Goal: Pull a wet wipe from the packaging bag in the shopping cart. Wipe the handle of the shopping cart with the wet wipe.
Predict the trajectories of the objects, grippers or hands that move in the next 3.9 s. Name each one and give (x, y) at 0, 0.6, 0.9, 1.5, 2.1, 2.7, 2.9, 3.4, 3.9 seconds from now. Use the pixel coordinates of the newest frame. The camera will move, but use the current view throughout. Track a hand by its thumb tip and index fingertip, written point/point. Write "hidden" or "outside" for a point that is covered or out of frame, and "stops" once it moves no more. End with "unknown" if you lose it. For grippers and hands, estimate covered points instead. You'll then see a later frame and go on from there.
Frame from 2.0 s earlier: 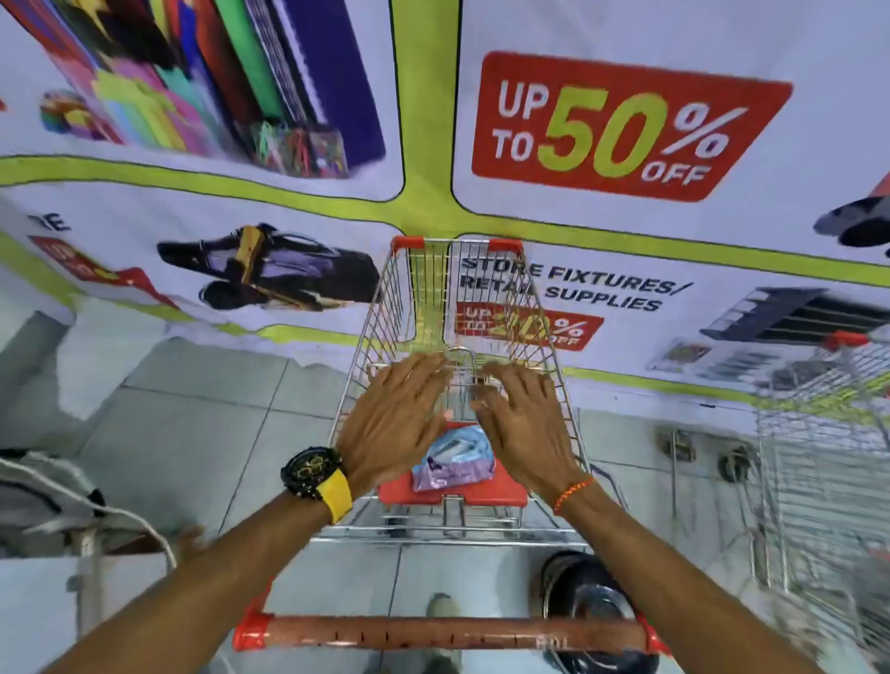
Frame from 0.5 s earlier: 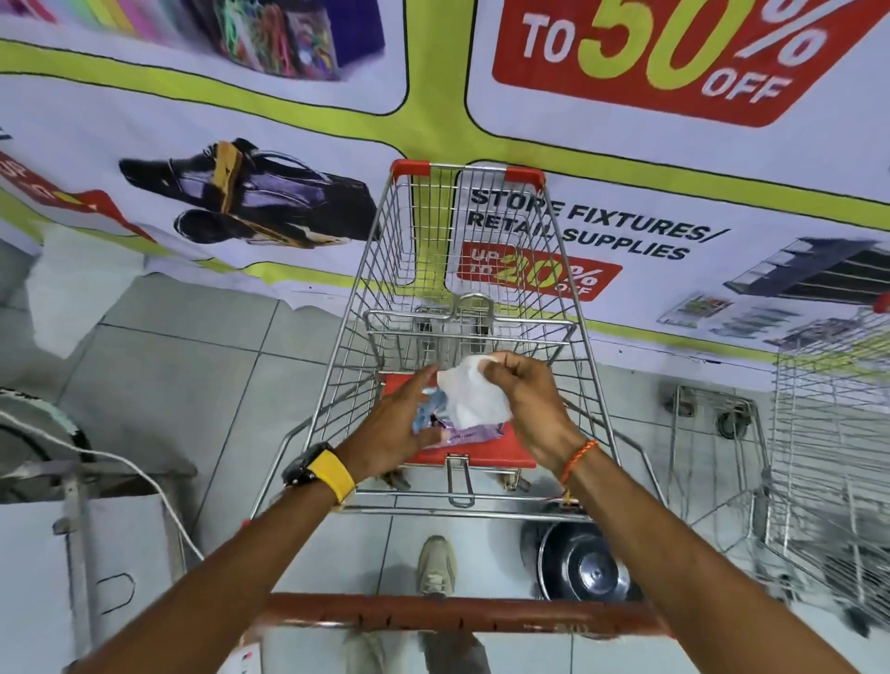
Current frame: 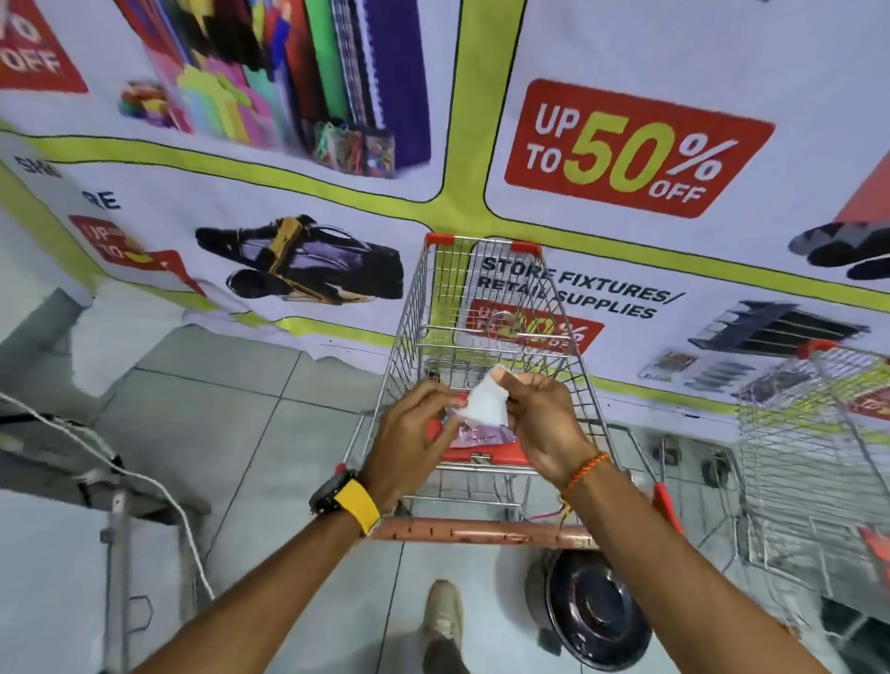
white wet wipe: (485, 402) (459, 483) (469, 525) (440, 535) (467, 538) (456, 536) (519, 535) (522, 542) (483, 537)
left hand: (461, 416)/(460, 401) (386, 464)/(391, 471) (399, 519)/(405, 531) (421, 571)/(420, 579) (380, 491)/(388, 497) (358, 464)/(385, 454) (356, 462)/(381, 451) (344, 464)/(377, 449) (354, 468)/(382, 454)
right hand: (489, 373)/(492, 384) (500, 481)/(510, 500) (513, 514)/(521, 528) (459, 512)/(454, 496) (413, 550)/(398, 524) (390, 541)/(395, 516) (463, 542)/(467, 518) (467, 534)/(475, 518) (425, 528)/(430, 515)

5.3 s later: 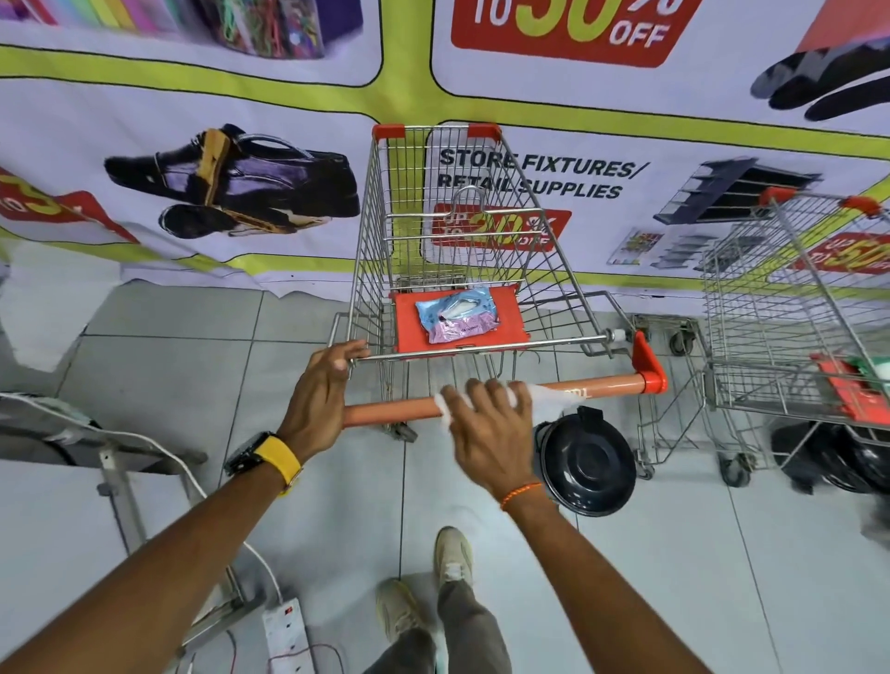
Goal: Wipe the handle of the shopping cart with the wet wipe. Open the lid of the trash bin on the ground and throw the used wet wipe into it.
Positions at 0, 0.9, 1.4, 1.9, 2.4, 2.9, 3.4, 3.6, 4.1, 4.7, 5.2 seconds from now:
white wet wipe: (512, 403) (424, 412) (654, 392) (463, 407) (589, 392) (651, 378) (772, 399) (774, 414) (748, 456) (748, 475) (715, 477)
left hand: (341, 353)/(365, 342) (338, 352)/(363, 347) (356, 360)/(366, 345) (356, 361)/(360, 339) (362, 365)/(362, 335) (386, 380)/(372, 335) (641, 396)/(620, 341) (711, 402)/(697, 353) (724, 395)/(698, 355) (723, 391)/(706, 345) (717, 397)/(708, 345)
right hand: (455, 418)/(451, 387) (360, 422)/(359, 404) (603, 386)/(592, 371) (393, 417)/(391, 388) (523, 392)/(521, 362) (648, 378)/(643, 344) (796, 406)/(772, 397) (765, 429)/(766, 415) (785, 472)/(775, 452) (780, 475)/(768, 472) (745, 478)/(742, 496)

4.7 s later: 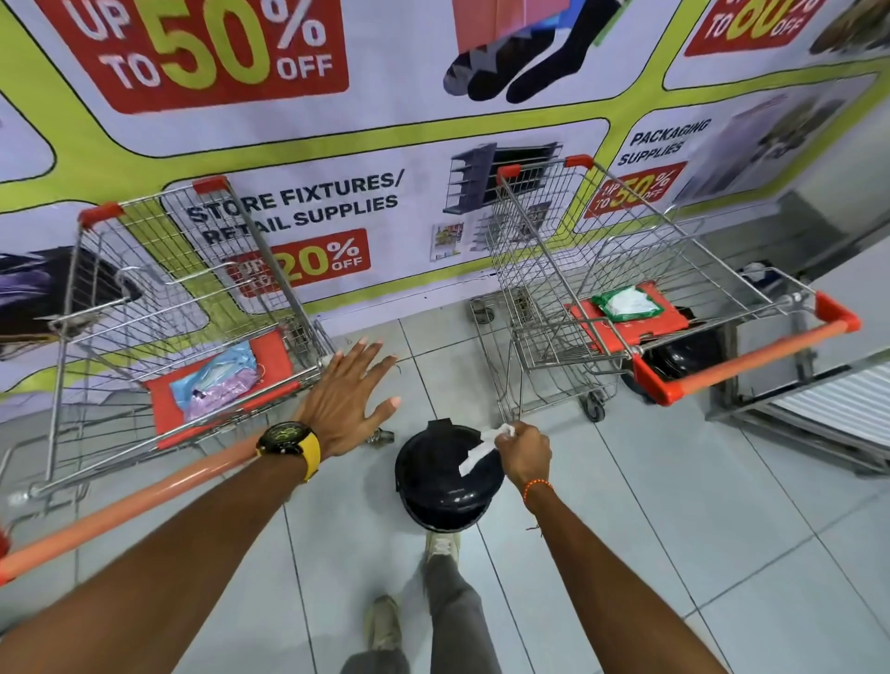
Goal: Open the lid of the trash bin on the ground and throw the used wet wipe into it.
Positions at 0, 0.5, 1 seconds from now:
white wet wipe: (484, 449) (466, 459) (454, 455)
right hand: (504, 440)/(503, 438) (491, 450)/(488, 468) (488, 458)/(474, 439)

